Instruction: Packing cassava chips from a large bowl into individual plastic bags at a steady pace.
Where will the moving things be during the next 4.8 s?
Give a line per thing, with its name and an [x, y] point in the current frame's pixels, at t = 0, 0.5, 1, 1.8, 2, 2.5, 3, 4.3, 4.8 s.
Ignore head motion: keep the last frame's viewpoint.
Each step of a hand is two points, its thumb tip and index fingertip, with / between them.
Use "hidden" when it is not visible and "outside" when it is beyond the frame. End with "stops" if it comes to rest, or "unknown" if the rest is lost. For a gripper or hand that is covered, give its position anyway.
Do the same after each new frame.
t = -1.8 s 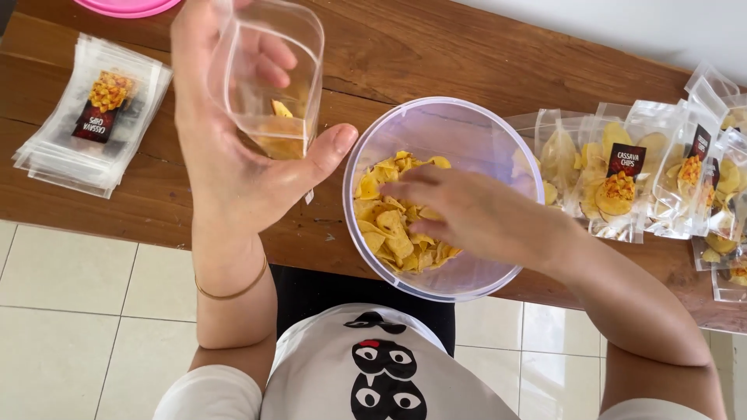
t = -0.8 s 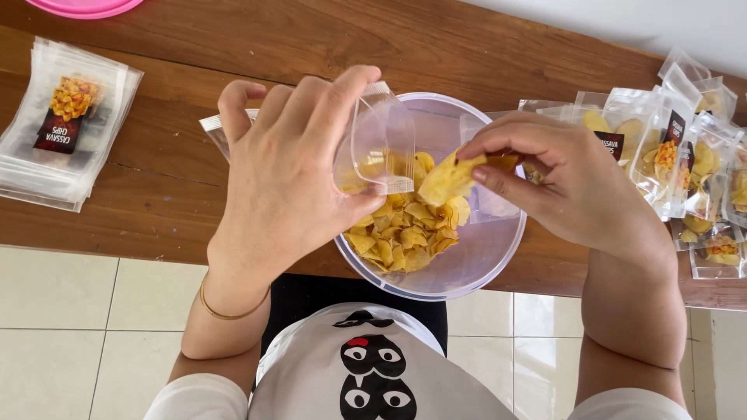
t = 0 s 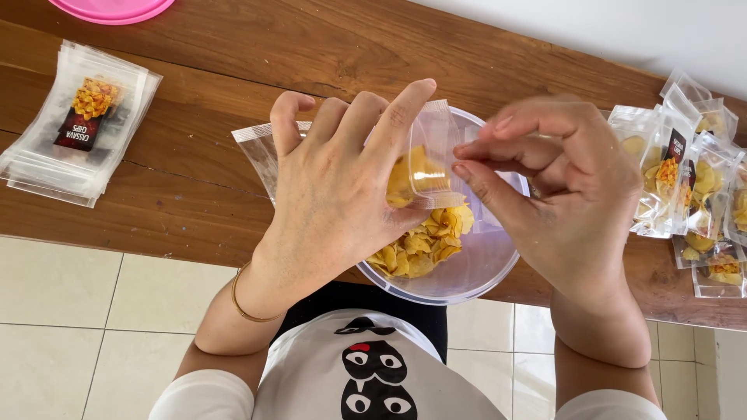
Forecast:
clear zip bag: [356, 160] [354, 159] [359, 162] [469, 102] [433, 102] [413, 157] [432, 162] [633, 177] [534, 171]
small bunch of cassava chips: [418, 173] hidden hidden [475, 108] [442, 128] [422, 181] [430, 180] [647, 146] [531, 168]
left hand: [434, 194]/[424, 88] [472, 207]/[430, 66] [457, 179]/[439, 81] [428, 203]/[404, 143] [441, 198]/[422, 103] [438, 138]/[445, 125] [424, 126]/[446, 115] outside/[551, 378] [569, 257]/[546, 199]
right hand: [457, 167]/[496, 132] [444, 238]/[471, 99] [416, 217]/[471, 99] [565, 69]/outside [494, 91]/[574, 14] [464, 126]/[469, 90] [485, 114]/[484, 111] [693, 225]/[652, 234] [577, 203]/[579, 197]

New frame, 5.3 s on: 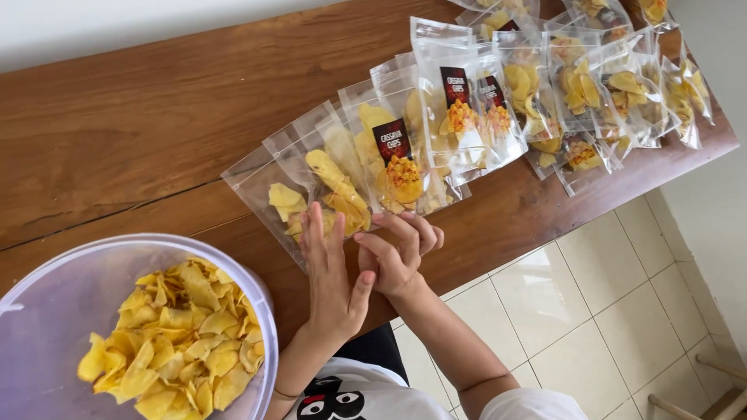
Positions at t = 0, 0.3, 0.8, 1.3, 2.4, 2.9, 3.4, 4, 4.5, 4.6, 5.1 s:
left hand: [372, 275]/[342, 216] [391, 345]/[391, 342] outside outside outside outside outside outside outside outside outside
right hand: [360, 256]/[362, 238] [375, 244]/[366, 242] [410, 353]/[401, 342] outside outside outside outside outside outside outside outside

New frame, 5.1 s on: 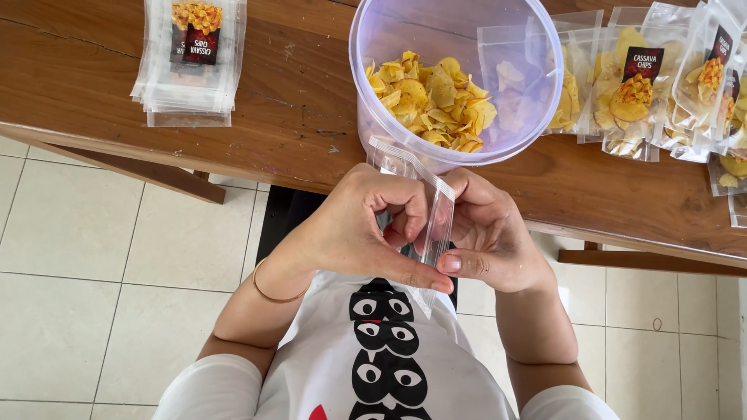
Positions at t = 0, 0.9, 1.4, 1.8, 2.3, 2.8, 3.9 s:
clear zip bag: [418, 210] [402, 196] [374, 179] [399, 152] [408, 188] [363, 140] [307, 65]
left hand: [448, 293]/[412, 243] [449, 229]/[428, 238] [423, 217]/[403, 241] [516, 238]/[474, 245] [505, 188]/[569, 160] [441, 143]/[459, 156] [400, 62]/outside
right hand: [431, 266]/[435, 220] [436, 233]/[447, 214] [461, 202]/[474, 242] [462, 167]/[484, 174] [496, 166]/[505, 155] [404, 162]/[413, 129] [472, 20]/[469, 17]

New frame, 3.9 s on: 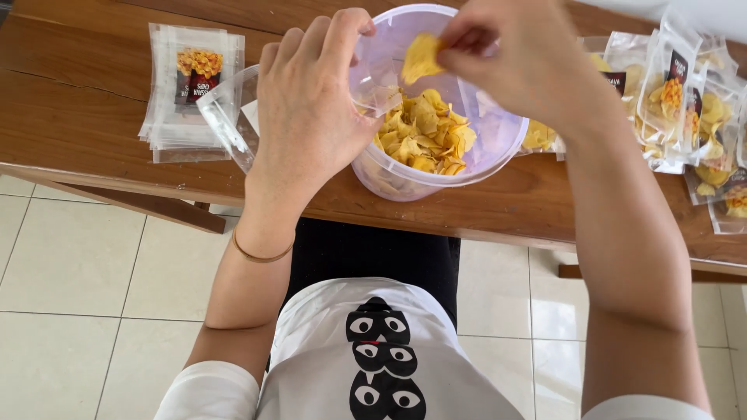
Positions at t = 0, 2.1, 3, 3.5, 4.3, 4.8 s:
clear zip bag: [298, 107] [261, 110] [311, 121] [326, 123] [325, 121] [312, 122]
large pale cassava chip: hidden hidden hidden [423, 66] [382, 97] hidden
left hand: [380, 100]/[364, 39] [378, 92]/[317, 21] [389, 117]/[382, 41] [423, 124]/[391, 41] [415, 122]/[384, 49] [398, 121]/[381, 39]
right hand: [442, 62]/[439, 59] [425, 78]/[417, 80] [447, 112]/[439, 100] [451, 52]/[457, 22] [446, 165]/[433, 142] [470, 72]/[473, 56]

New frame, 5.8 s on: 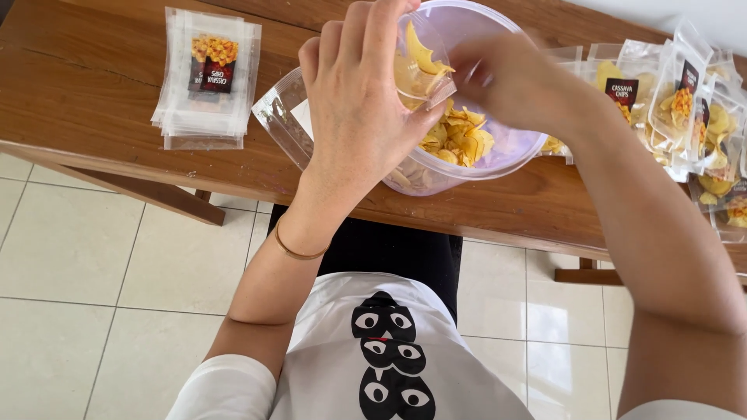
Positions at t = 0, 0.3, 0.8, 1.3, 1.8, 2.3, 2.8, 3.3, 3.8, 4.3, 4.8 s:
clear zip bag: [354, 103] [360, 99] [351, 102] [347, 112] [356, 105] [342, 105] [361, 103] [369, 101] [446, 109] [457, 115] [510, 175]
yellow cassava chip: hidden hidden [509, 35] [421, 86] [419, 84] hidden hidden hidden hidden hidden hidden
yellow cassava chip: hidden hidden hidden hidden hidden [480, 86] [453, 72] hidden hidden hidden hidden
left hand: [443, 89]/[411, 7] [441, 93]/[420, 15] [442, 96]/[426, 26] [439, 97]/[414, 17] [440, 107]/[429, 25] [428, 105]/[426, 17] [431, 101]/[448, 9] [457, 109]/[434, 47] [457, 138]/[458, 24] [461, 93]/[482, 73] [533, 138]/[543, 132]
right hand: [445, 90]/[449, 97] [462, 156]/[445, 165] [508, 62]/[527, 36] [459, 54]/[448, 32] [449, 148]/[446, 152] [493, 84]/[478, 80] [464, 65]/[449, 42] [462, 78]/[468, 120] [547, 14]/[514, 54] [515, 84]/[505, 40] [555, 139]/[553, 137]

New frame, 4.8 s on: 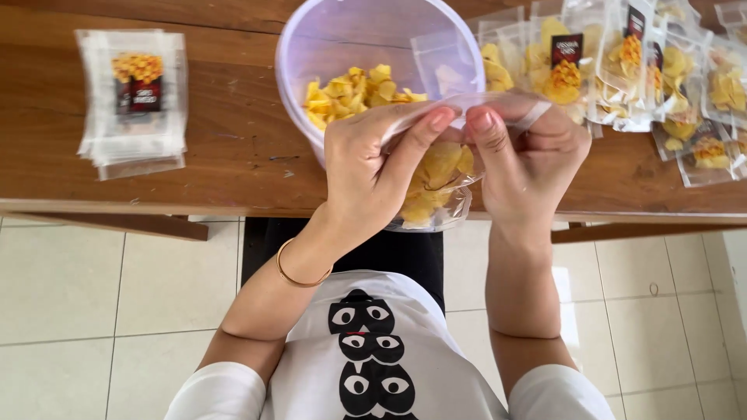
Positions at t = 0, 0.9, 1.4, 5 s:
clear zip bag: [434, 161] [559, 116] [516, 27] [401, 41]
left hand: [440, 121]/[457, 112] [515, 110]/[523, 126] [520, 131]/[494, 82] [51, 89]/[29, 79]
right hand: [474, 117]/[477, 114] [574, 103]/[543, 119] [508, 10]/[498, 35] [253, 222]/[247, 222]

